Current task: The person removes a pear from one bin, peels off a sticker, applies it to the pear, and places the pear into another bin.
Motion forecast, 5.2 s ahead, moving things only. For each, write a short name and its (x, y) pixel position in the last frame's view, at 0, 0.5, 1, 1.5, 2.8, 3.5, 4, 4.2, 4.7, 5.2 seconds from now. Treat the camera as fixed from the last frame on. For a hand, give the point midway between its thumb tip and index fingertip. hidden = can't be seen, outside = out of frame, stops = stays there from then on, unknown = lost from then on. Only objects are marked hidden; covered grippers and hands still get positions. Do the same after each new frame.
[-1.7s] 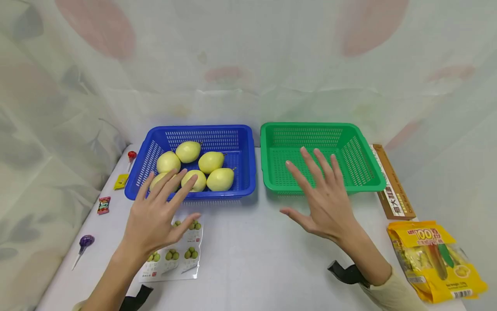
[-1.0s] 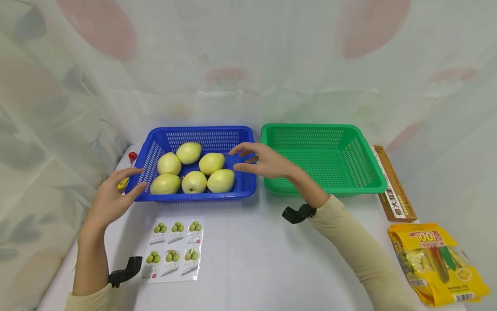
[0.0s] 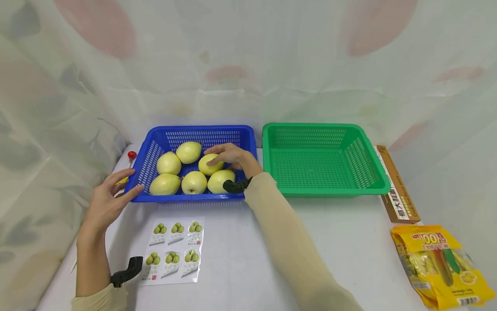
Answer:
yellow-green pear: (211, 163) (211, 164) (211, 148) (245, 196) (260, 239) (247, 237) (223, 243) (226, 248) (243, 246) (243, 246)
left hand: (132, 177) (132, 178) (133, 178) (132, 178) (132, 178) (127, 187) (129, 219) (153, 238) (172, 263) (172, 268)
right hand: (199, 159) (200, 160) (201, 144) (237, 193) (252, 242) (244, 240) (234, 241) (219, 250) (173, 263) (181, 252)

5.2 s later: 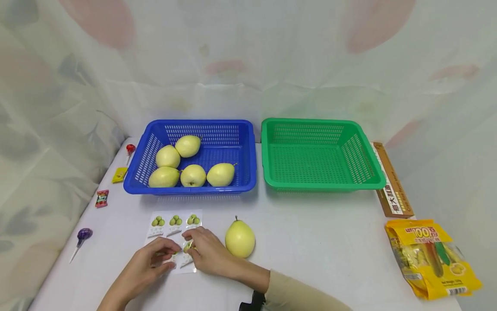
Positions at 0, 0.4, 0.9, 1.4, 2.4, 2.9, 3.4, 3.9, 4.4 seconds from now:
white sticker with pear picture: (188, 252) (187, 253) (188, 251) (194, 236) (231, 235) (244, 230) (242, 238) stops
left hand: (171, 259) (172, 258) (171, 258) (175, 254) (219, 229) (228, 238) (229, 237) (230, 236) (232, 233)
right hand: (179, 244) (179, 248) (180, 256) (192, 243) (224, 235) (237, 231) (235, 239) stops

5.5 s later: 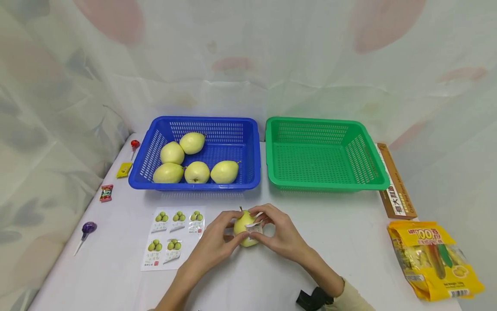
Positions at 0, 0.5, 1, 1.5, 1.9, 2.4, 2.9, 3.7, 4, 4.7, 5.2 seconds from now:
yellow-green pear: (248, 229) (248, 230) (245, 231) (244, 235) (244, 233) (245, 236) (247, 238) (256, 233) (274, 197) (285, 148) (284, 148)
white sticker with pear picture: (253, 230) (254, 234) (244, 238) (244, 236) (246, 229) (247, 235) (249, 239) (261, 231) (281, 195) (283, 143) (281, 144)
left hand: (241, 227) (240, 226) (237, 228) (237, 223) (239, 229) (241, 233) (244, 234) (244, 228) (251, 217) (270, 200) (270, 201)
right hand: (244, 225) (248, 231) (243, 230) (237, 236) (241, 226) (244, 217) (240, 217) (247, 234) (267, 197) (272, 142) (271, 140)

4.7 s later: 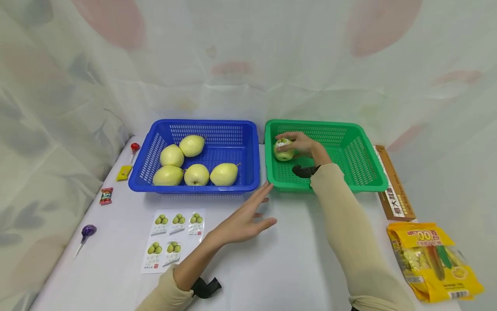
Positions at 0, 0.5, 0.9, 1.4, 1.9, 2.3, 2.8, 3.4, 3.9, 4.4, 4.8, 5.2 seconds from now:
yellow-green pear: (224, 175) (224, 175) (224, 175) (224, 175) (224, 175) (224, 175) (224, 175) (223, 168) (264, 215) (266, 236) (261, 230) (261, 230)
white sticker with pear picture: (282, 145) (281, 146) (281, 149) (291, 149) stops
left hand: (269, 201) (269, 202) (269, 204) (264, 207) (246, 208) (211, 201) (204, 199) (201, 199) (213, 207) (242, 226) stops
right hand: (272, 144) (270, 143) (276, 137) (283, 136) (279, 123) (233, 133) (208, 169) (207, 169) (249, 218) (259, 234) (261, 222) (261, 226)

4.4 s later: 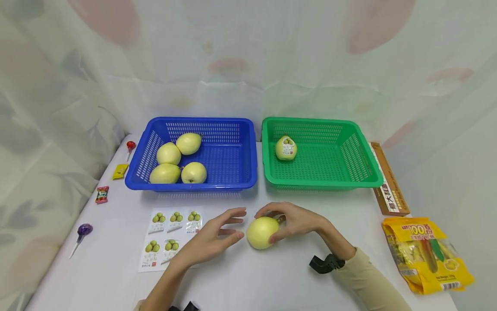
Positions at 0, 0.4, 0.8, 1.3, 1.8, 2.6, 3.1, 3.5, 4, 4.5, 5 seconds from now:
white sticker with pear picture: (193, 222) (193, 222) (193, 222) (193, 222) (193, 222) (189, 223) (232, 224) (260, 222) (260, 225) (261, 223) (263, 229)
left hand: (239, 223) (240, 224) (240, 225) (207, 225) (169, 225) (174, 227) (181, 225) (230, 226) (247, 227) (249, 226) (252, 227)
right hand: (256, 231) (258, 219) (258, 223) (235, 223) (186, 216) (182, 214) (226, 220) (256, 222) (254, 226) (255, 226) (259, 217)

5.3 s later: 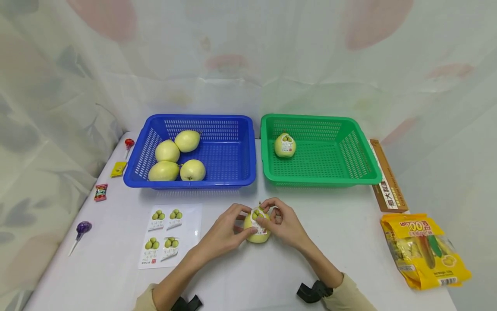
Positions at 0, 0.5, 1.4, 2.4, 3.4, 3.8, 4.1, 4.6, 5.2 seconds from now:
yellow-green pear: (258, 225) (257, 227) (255, 225) (255, 226) (256, 228) (255, 228) (256, 224) (265, 220) (310, 144)
white sticker with pear picture: (261, 223) (260, 225) (259, 221) (258, 221) (259, 227) (258, 225) (258, 223) (270, 217) (311, 138)
left hand: (249, 223) (249, 222) (249, 221) (248, 219) (249, 223) (249, 223) (246, 221) (246, 211) (261, 193)
right hand: (253, 215) (250, 220) (250, 212) (252, 211) (253, 211) (252, 216) (251, 221) (257, 219) (301, 139)

